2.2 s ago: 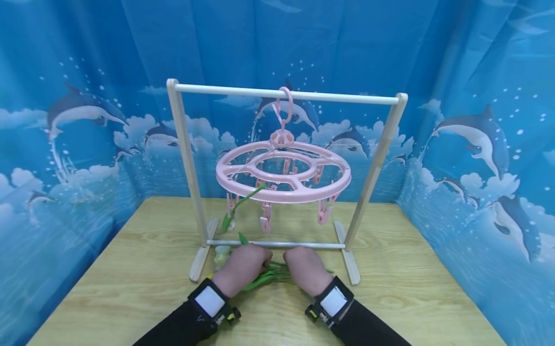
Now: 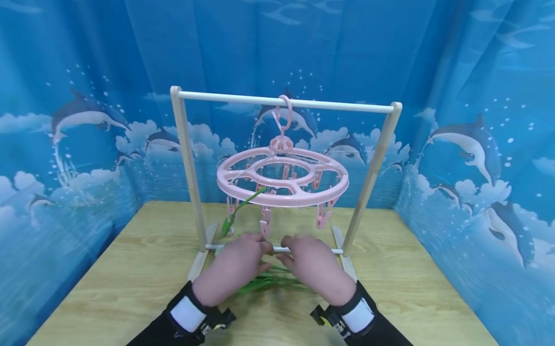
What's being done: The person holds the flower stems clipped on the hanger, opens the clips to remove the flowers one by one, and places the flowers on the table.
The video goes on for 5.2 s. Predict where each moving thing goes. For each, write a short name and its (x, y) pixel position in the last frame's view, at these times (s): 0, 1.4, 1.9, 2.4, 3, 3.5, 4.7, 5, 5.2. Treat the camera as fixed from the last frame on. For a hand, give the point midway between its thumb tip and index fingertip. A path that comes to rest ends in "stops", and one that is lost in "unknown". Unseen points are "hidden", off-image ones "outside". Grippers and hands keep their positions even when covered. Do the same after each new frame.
left hand: (271, 264) (242, 200) (242, 201) (244, 203) (255, 211) (252, 206) (257, 209) (264, 214) (263, 214)
right hand: (277, 255) (307, 214) (304, 213) (297, 215) (302, 207) (308, 203) (302, 210) (307, 207) (309, 206)

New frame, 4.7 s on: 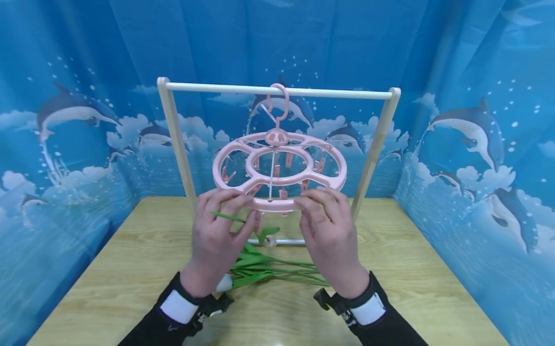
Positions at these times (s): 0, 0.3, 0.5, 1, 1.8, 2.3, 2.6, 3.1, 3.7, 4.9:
white tulip with green stem: (258, 229) (258, 229) (258, 229) (258, 229) (258, 229) (258, 229) (258, 229) (258, 229) (285, 230) (289, 224)
left hand: (253, 205) (260, 209) (259, 209) (250, 204) (246, 203) (241, 202) (245, 205) (253, 215) (279, 230) (271, 227)
right hand: (299, 205) (304, 201) (307, 200) (300, 203) (297, 205) (303, 203) (298, 206) (300, 202) (295, 205) (412, 191)

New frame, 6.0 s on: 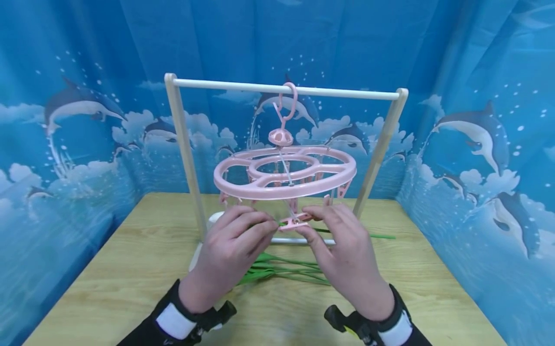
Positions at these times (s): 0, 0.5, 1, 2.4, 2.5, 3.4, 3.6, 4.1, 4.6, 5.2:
white tulip with green stem: (293, 226) (296, 228) (299, 228) (285, 221) (283, 218) (283, 222) (281, 223) (282, 225) stops
left hand: (275, 230) (277, 233) (276, 235) (264, 226) stops
right hand: (298, 222) (300, 228) (305, 226) (307, 223) (308, 223) (309, 224) (307, 224) (306, 225) (303, 227) (301, 229)

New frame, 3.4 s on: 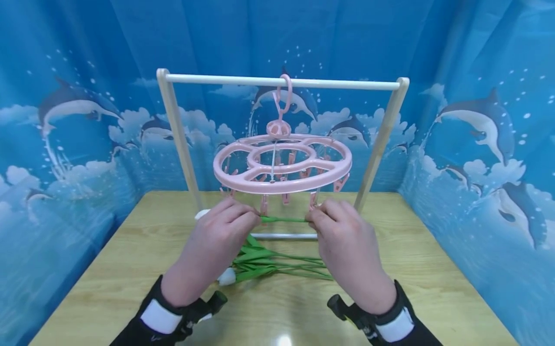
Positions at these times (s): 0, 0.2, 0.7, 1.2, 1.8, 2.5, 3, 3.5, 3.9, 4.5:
white tulip with green stem: (281, 219) (280, 220) (280, 222) (279, 223) (279, 225) (277, 226) (276, 227) (276, 228) (276, 230) (276, 233)
left hand: (256, 223) (256, 223) (256, 224) (257, 226) (259, 224) (258, 225) (258, 228) (258, 230) (258, 232) (259, 236)
right hand: (308, 220) (307, 220) (305, 222) (302, 223) (301, 226) (298, 224) (298, 228) (297, 230) (297, 231) (295, 236)

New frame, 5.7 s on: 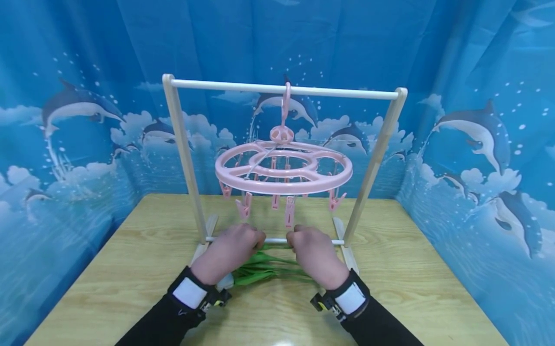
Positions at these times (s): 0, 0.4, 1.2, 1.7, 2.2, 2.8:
left hand: (258, 248) (255, 252) (255, 257) (259, 259) stops
right hand: (292, 246) (293, 252) (290, 255) (292, 256) (292, 260) (290, 263)

